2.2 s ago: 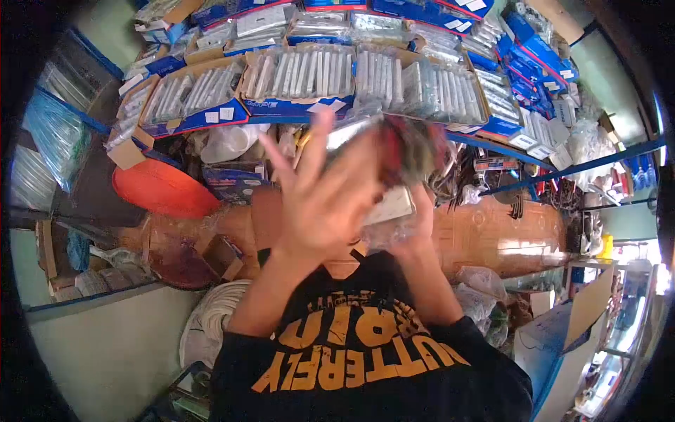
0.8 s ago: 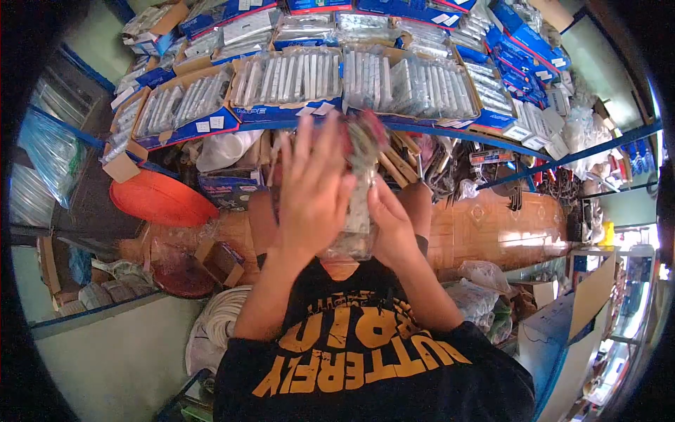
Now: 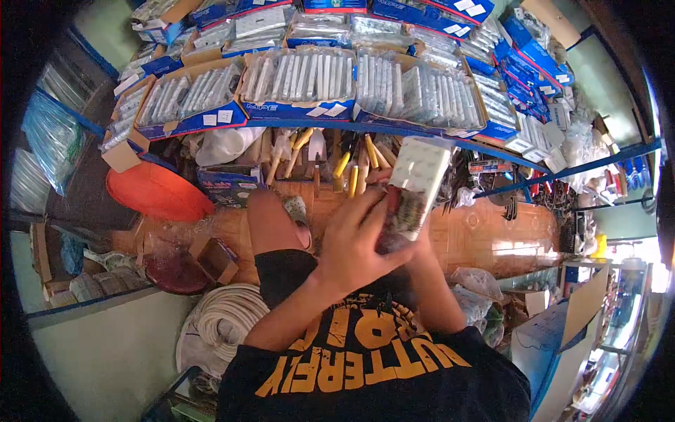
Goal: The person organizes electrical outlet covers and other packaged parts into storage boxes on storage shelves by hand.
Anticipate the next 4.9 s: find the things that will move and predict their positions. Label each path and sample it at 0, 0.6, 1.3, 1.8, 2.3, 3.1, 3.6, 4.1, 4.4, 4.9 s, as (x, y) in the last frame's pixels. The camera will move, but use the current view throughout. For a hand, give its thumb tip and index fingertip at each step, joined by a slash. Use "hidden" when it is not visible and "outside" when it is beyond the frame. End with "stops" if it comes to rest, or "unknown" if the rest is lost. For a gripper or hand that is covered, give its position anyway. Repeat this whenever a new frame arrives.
red and green knitted rag: (403, 216) (410, 189) (330, 218) (332, 213) (333, 216) (326, 220) (306, 207) (392, 174) (390, 143) (353, 186)
bagged white outlet cover: (417, 185) (411, 140) (407, 82) (405, 89) (405, 90) (404, 88) hidden hidden hidden hidden
bagged white outlet cover: hidden hidden hidden hidden hidden (425, 96) (473, 71) (397, 145) (384, 197) (388, 160)
left hand: (410, 239)/(387, 194) (398, 205)/(398, 185) (333, 232)/(315, 205) (331, 228)/(315, 203) (334, 230)/(319, 206) (331, 234)/(315, 211) (312, 221)/(292, 192) (393, 203)/(394, 163) (376, 178)/(368, 129) (358, 209)/(351, 191)
right hand: (392, 199)/(382, 179) (423, 135)/(431, 148) (401, 62)/(417, 80) (401, 69)/(412, 79) (408, 84)/(402, 77) (415, 80)/(433, 78) (483, 59)/(480, 55) (412, 173)/(403, 153) (390, 187)/(376, 180) (397, 165)/(385, 158)

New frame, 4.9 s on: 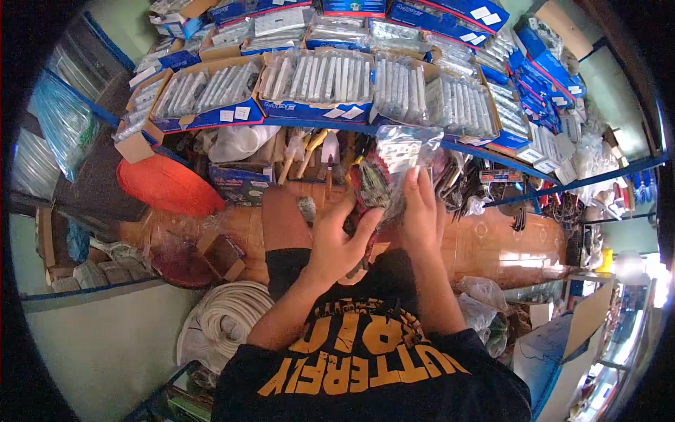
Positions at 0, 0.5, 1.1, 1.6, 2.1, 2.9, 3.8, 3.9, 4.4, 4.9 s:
red and green knitted rag: (369, 188) (392, 236) (440, 217) (412, 173) (392, 205) (354, 194) (352, 194) (360, 178) (443, 187) (427, 212)
bagged white outlet cover: (404, 164) (410, 191) (457, 177) (416, 168) (464, 119) (426, 99) hidden hidden hidden hidden
bagged white outlet cover: hidden hidden hidden hidden hidden hidden (470, 89) (460, 105) (425, 152) (397, 165)
left hand: (373, 211)/(367, 193) (403, 253)/(397, 229) (440, 246)/(440, 205) (412, 207)/(398, 161) (388, 219)/(384, 198) (358, 207)/(351, 197) (342, 195)/(340, 185) (346, 183)/(347, 173) (434, 220)/(429, 175) (416, 232)/(419, 185)
right hand: (413, 170)/(401, 162) (447, 201)/(404, 176) (484, 190)/(454, 158) (420, 190)/(391, 176) (478, 123)/(473, 124) (412, 74)/(426, 84) (506, 89)/(503, 89) (491, 112)/(492, 107) (457, 174)/(422, 150) (434, 195)/(404, 171)

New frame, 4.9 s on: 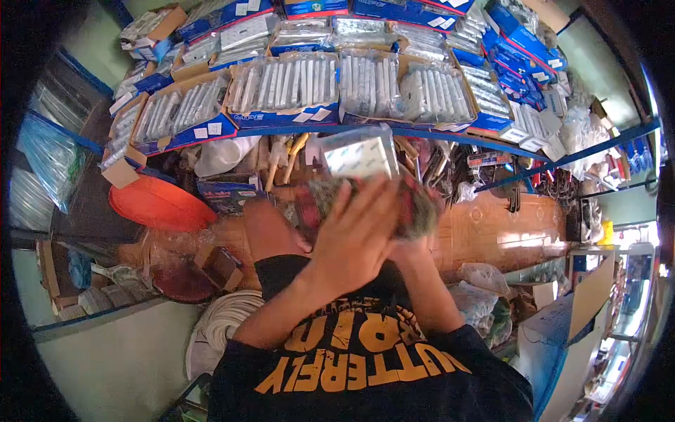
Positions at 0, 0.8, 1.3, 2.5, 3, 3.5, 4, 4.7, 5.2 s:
red and green knitted rag: (395, 208) (304, 178) (316, 136) (295, 202) (305, 207) (299, 207) (314, 188) (300, 144) (292, 152)
bagged white outlet cover: (361, 164) (348, 175) (352, 178) (417, 83) (399, 88) hidden hidden hidden hidden
bagged white outlet cover: hidden hidden hidden hidden hidden (424, 89) (434, 129) (328, 170) (313, 214)
left hand: (387, 229)/(384, 182) (294, 179)/(315, 162) (327, 167)/(319, 140) (309, 208)/(298, 198) (315, 213)/(310, 205) (309, 215)/(304, 208) (316, 200)/(301, 174) (316, 177)/(332, 143) (243, 223)/(337, 163)
right hand: (403, 190)/(369, 168) (357, 187)/(356, 155) (376, 185)/(338, 171) (415, 69)/(428, 66) (391, 72)/(399, 78) (425, 79)/(435, 76) (471, 133)/(465, 134) (346, 222)/(346, 187) (320, 247)/(348, 203)

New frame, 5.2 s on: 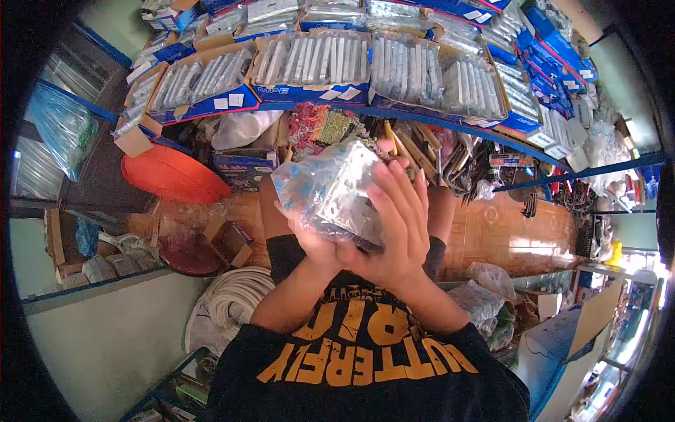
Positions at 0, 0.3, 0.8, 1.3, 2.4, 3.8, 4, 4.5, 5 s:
red and green knitted rag: (322, 127) (334, 125) (381, 118) (354, 165) (380, 149) (319, 184) (318, 189) (312, 193) (311, 180)
bagged white outlet cover: (340, 195) (357, 168) (394, 182) (397, 143) (405, 149) (440, 78) hidden hidden hidden
bagged white outlet cover: hidden hidden hidden hidden hidden hidden (460, 86) (470, 75) (489, 77)
left hand: (261, 199)/(369, 143) (342, 191)/(363, 137) (387, 165)/(370, 127) (379, 196)/(366, 170) (369, 162)/(359, 138) (310, 182)/(316, 175) (311, 187)/(316, 179) (303, 188)/(308, 180) (279, 173)/(295, 156)
right hand: (344, 232)/(379, 188) (375, 205)/(388, 164) (423, 172)/(394, 162) (419, 156)/(414, 136) (414, 164)/(377, 143) (436, 66)/(447, 72) (454, 66)/(466, 58) (473, 54)/(481, 61) (509, 88)/(533, 76)

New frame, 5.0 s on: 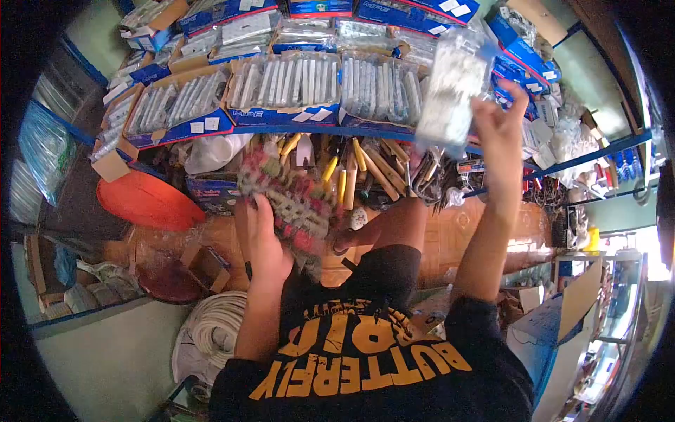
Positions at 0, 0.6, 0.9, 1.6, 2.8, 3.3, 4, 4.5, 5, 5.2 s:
red and green knitted rag: (290, 200) (323, 220) (354, 198) (295, 181) (357, 153) (378, 222) (346, 224) stops
bagged white outlet cover: (454, 93) (376, 164) (350, 157) (348, 182) (372, 213) (449, 108) (439, 85) (430, 81) (424, 97) (420, 97)
left hand: (260, 195)/(273, 178) (341, 223)/(335, 195) (353, 219)/(345, 189) (315, 206)/(299, 178) (374, 195)/(349, 149) (377, 249)/(368, 237) (348, 241)/(341, 237) stops
right hand: (472, 101)/(495, 87) (380, 183)/(399, 151) (360, 206)/(368, 163) (371, 185)/(363, 159) (397, 186)/(357, 171) (461, 99)/(456, 104) (439, 65)/(448, 62) (427, 63)/(438, 58) (420, 71)/(425, 69) (416, 77)/(421, 71)

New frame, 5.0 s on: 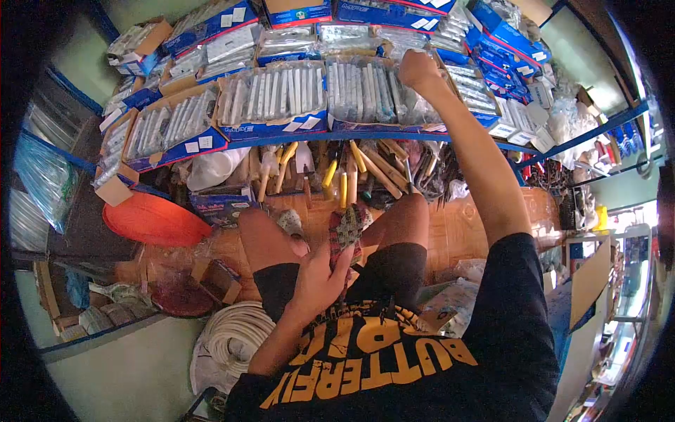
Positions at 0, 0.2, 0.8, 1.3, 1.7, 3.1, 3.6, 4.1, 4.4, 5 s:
red and green knitted rag: (347, 232) (343, 232) (331, 231) (337, 233) (336, 233) (337, 231) (330, 234) (345, 237) (335, 238) (322, 234)
bagged white outlet cover: (411, 93) (408, 93) (406, 95) (402, 95) (403, 95) (402, 95) (398, 95) (395, 96) hidden hidden
bagged white outlet cover: hidden hidden hidden hidden hidden hidden hidden hidden (418, 96) (451, 76)
left hand: (350, 250)/(343, 242) (346, 250)/(340, 245) (335, 249)/(328, 246) (341, 251)/(335, 244) (339, 251)/(332, 246) (342, 249)/(334, 246) (336, 251)/(328, 250) (350, 252)/(344, 249) (340, 255)/(333, 243) (326, 247)/(322, 234)
right hand: (405, 68)/(410, 64) (402, 74)/(407, 67) (396, 78)/(396, 65) (389, 83)/(404, 79) (396, 82)/(404, 76) (402, 70)/(402, 68) (385, 83)/(402, 72) (389, 89)/(394, 82) (413, 64)/(424, 65) (463, 60)/(461, 64)

